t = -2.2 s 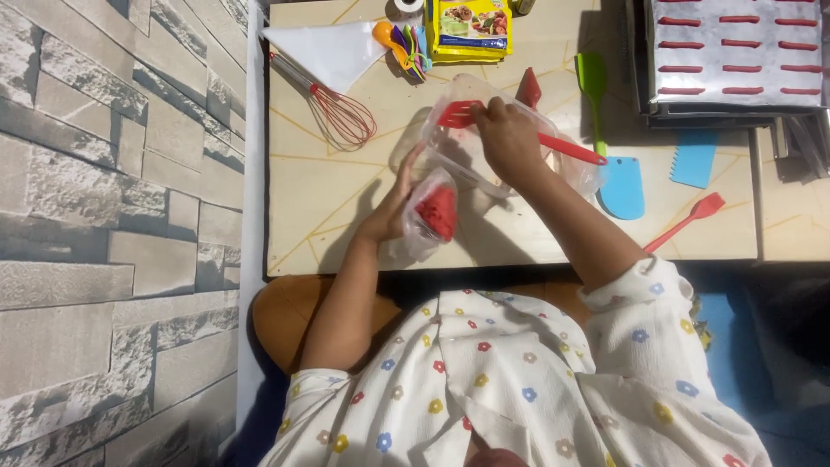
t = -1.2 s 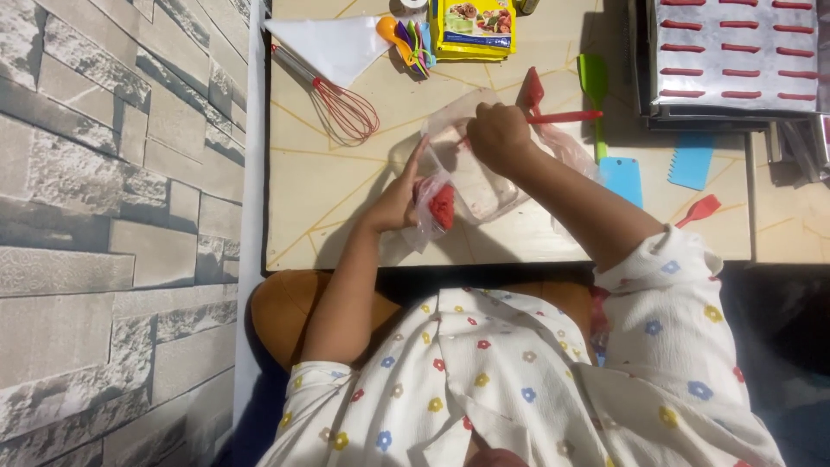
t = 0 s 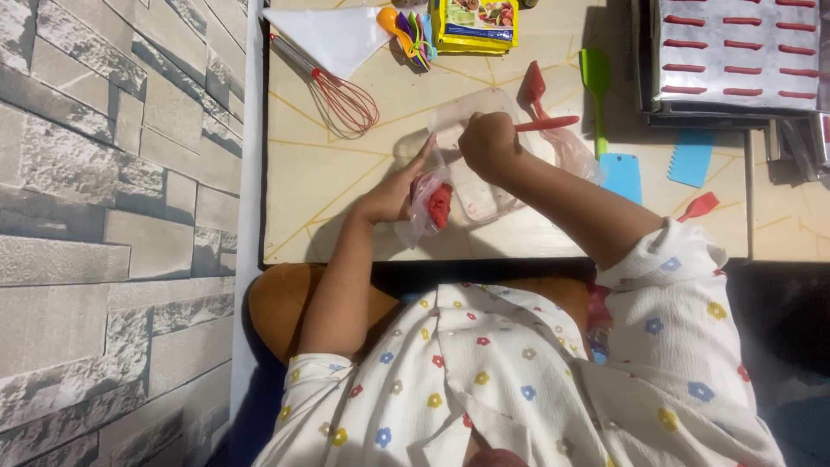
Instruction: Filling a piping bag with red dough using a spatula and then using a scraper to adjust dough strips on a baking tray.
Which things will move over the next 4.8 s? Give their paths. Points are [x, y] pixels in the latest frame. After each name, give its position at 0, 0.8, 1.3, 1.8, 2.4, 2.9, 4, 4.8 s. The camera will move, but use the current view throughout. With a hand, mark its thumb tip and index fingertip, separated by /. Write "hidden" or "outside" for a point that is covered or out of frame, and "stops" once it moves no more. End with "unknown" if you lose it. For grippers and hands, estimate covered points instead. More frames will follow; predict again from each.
red slotted spatula: [521, 127] [523, 129] [520, 142] [526, 151] [504, 150] [453, 187] [527, 141] [480, 141]
piping bag full of red dough: [433, 205] [434, 206] [435, 212] [440, 209] [409, 197] [383, 180] [339, 176] [270, 163]
left hand: [427, 218]/[434, 138] [423, 218]/[440, 141] [425, 221]/[430, 140] [423, 218]/[435, 145] [414, 172]/[434, 145] [400, 146]/[422, 132] [326, 146]/[353, 124] [272, 161]/[294, 130]
right hand: [493, 150]/[488, 148] [495, 152]/[494, 154] [502, 138]/[494, 138] [511, 146]/[498, 150] [503, 165]/[487, 162] [464, 187]/[427, 174] [505, 175]/[500, 181] [516, 152]/[522, 153]

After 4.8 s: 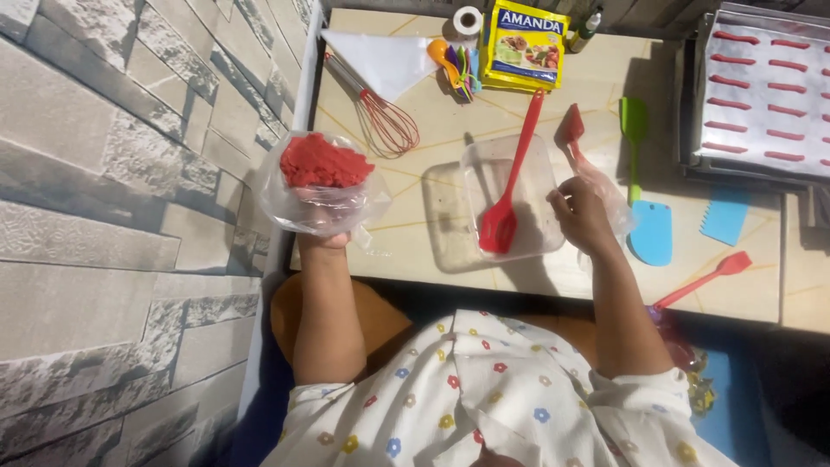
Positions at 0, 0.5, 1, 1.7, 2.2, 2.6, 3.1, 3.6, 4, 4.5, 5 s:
red slotted spatula: [516, 175] [456, 36] [406, 42] stops
clear plastic container: [512, 195] [429, 41] [386, 44] stops
piping bag full of red dough: [322, 175] [331, 160] [342, 152] [450, 201] [495, 228] [489, 228] [486, 213] [498, 206] [527, 209] [509, 218] [489, 248]
left hand: [325, 174]/[347, 147] [322, 169]/[339, 137] [319, 150]/[337, 128] [449, 198]/[448, 196] [490, 237]/[488, 216] [458, 190]/[467, 206] [475, 193]/[476, 213] [513, 244]/[474, 164] [486, 234]/[493, 188] [510, 273]/[502, 204] [500, 291]/[504, 240]
right hand: [552, 190]/[556, 191] [463, 68]/[464, 70] [407, 69]/[404, 74] [500, 214]/[497, 221] [553, 170]/[559, 175] [512, 176]/[523, 178] [454, 238]/[468, 183] [503, 171]/[509, 170] [573, 163]/[577, 180] [533, 165]/[512, 192] [522, 173]/[517, 207]

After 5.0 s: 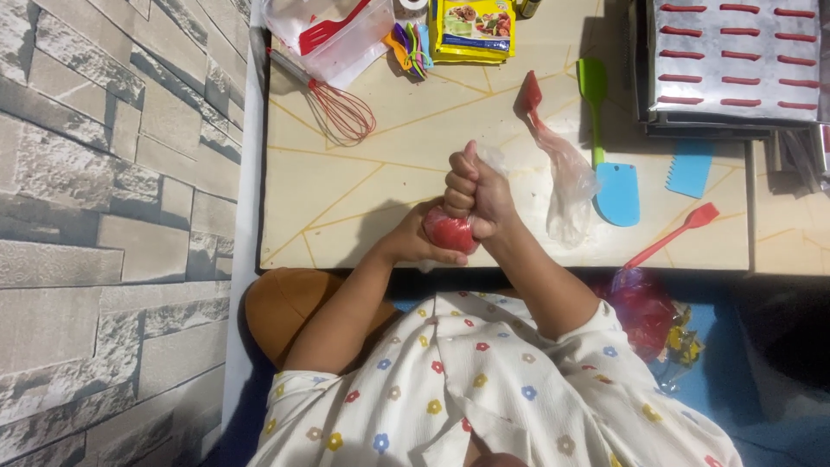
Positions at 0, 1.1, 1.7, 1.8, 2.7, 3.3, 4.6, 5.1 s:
piping bag full of red dough: [451, 224] [458, 251] [441, 224] [440, 225] [448, 230] [447, 183] [461, 170] [449, 166]
left hand: [467, 267]/[467, 215] [456, 218]/[467, 225] [434, 191]/[460, 191] [440, 192]/[459, 194] [445, 210]/[448, 214] [417, 242]/[440, 199] [442, 203]/[439, 171] [434, 197]/[430, 206]
right hand: [476, 144]/[474, 179] [428, 144]/[436, 181] [423, 128]/[421, 165] [421, 129]/[421, 167] [448, 171]/[442, 208] [390, 251]/[407, 251] [453, 156]/[451, 151] [441, 151]/[444, 148]

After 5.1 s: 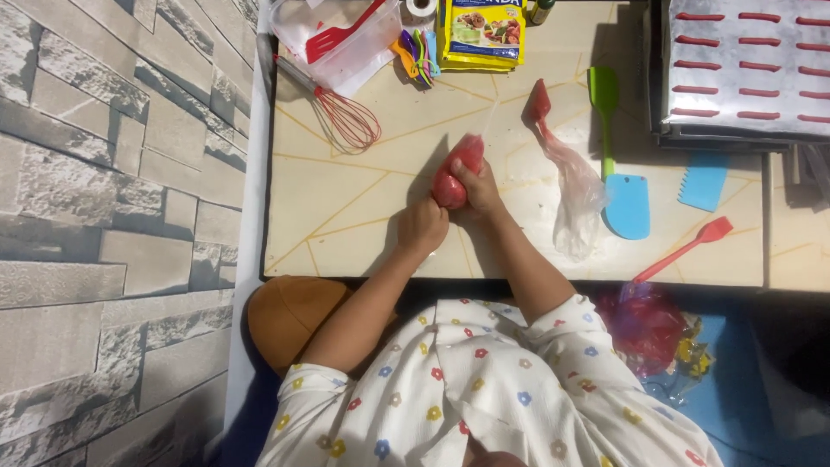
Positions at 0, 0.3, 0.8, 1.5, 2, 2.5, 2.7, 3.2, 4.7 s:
left hand: [439, 206]/[435, 214] [440, 209]/[437, 218] [439, 211]/[438, 219] [437, 206]/[439, 215] [449, 209]/[451, 222] [445, 202]/[446, 194] [444, 198]/[451, 195] [468, 218]/[472, 219] [455, 220]/[459, 235]
right hand: [446, 162]/[449, 158] [465, 147]/[456, 152] [469, 148]/[461, 155] [444, 168]/[439, 146] [450, 140]/[448, 146] [463, 131]/[468, 125] [467, 149]/[480, 131] [497, 158]/[456, 145] [463, 157]/[464, 148]

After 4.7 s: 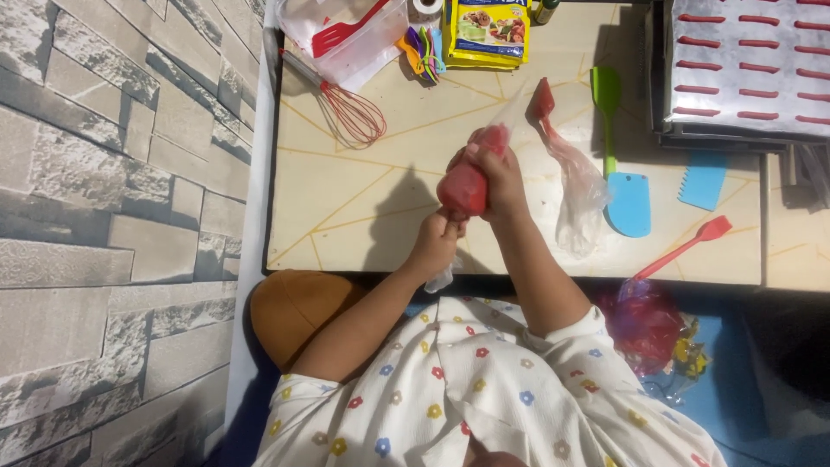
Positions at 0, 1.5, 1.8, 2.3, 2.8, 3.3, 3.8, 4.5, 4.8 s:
piping bag full of red dough: [469, 179] [464, 180] [481, 211] [471, 175] [444, 183] [431, 174] [437, 173] [422, 153] [414, 141]
nearly empty piping bag: [578, 170] [578, 170] [578, 170] [578, 170] [578, 170] [567, 157] [498, 195] [478, 209] [471, 186]
left hand: [459, 215]/[463, 230] [450, 224]/[449, 219] [481, 255]/[466, 247] [443, 211]/[441, 193] [469, 211]/[432, 158] [444, 189]/[443, 172] [439, 172]/[443, 172] [424, 151]/[433, 149] [428, 158]/[406, 119]
right hand: [470, 151]/[470, 144] [472, 182]/[482, 143] [486, 216]/[458, 177] [483, 151]/[489, 146] [478, 179]/[469, 152] [542, 137]/[573, 106] [470, 176]/[474, 143] [450, 221]/[436, 201] [503, 176]/[497, 167]

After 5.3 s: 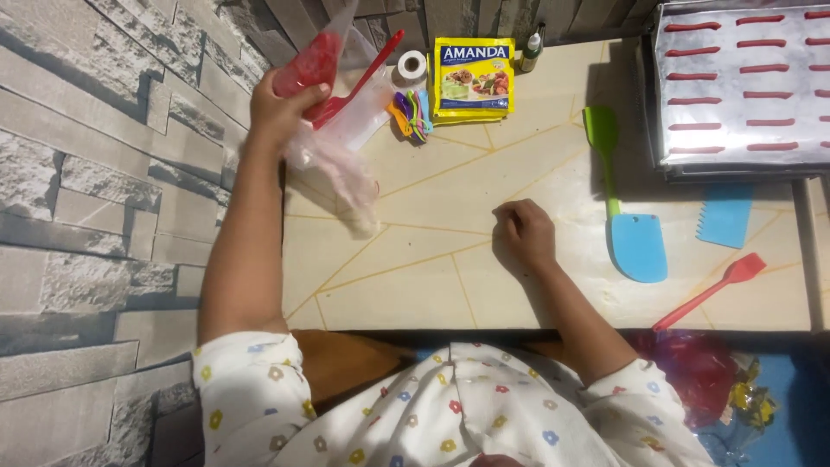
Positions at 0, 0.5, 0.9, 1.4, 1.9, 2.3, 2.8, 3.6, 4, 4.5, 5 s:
piping bag full of red dough: [309, 70] [327, 95] stops
nearly empty piping bag: [331, 162] [313, 168] [271, 130] [262, 139] [259, 129] stops
metal baking tray with dough strips: [760, 84] [760, 84] [760, 84] [760, 84] [760, 84] [760, 84] [769, 87] [692, 102] [461, 220] stops
left hand: [329, 92]/[304, 74] [326, 99]/[307, 99] [273, 67]/[262, 58] [330, 117]/[332, 122] [372, 207]/[376, 196] [394, 244]/[400, 232] [402, 250]/[408, 240] [399, 243]/[406, 232] [371, 222]/[379, 209] [399, 242]/[391, 219] [398, 244]/[391, 218]
right hand: [509, 220]/[495, 219] [507, 220]/[491, 218] [507, 220]/[491, 219] [503, 221]/[493, 219] [506, 215]/[496, 211] [620, 190]/[615, 181] [665, 163]/[643, 158] [609, 224]/[594, 235] [517, 312]/[510, 320] [527, 298]/[530, 313] [525, 298]/[542, 301]

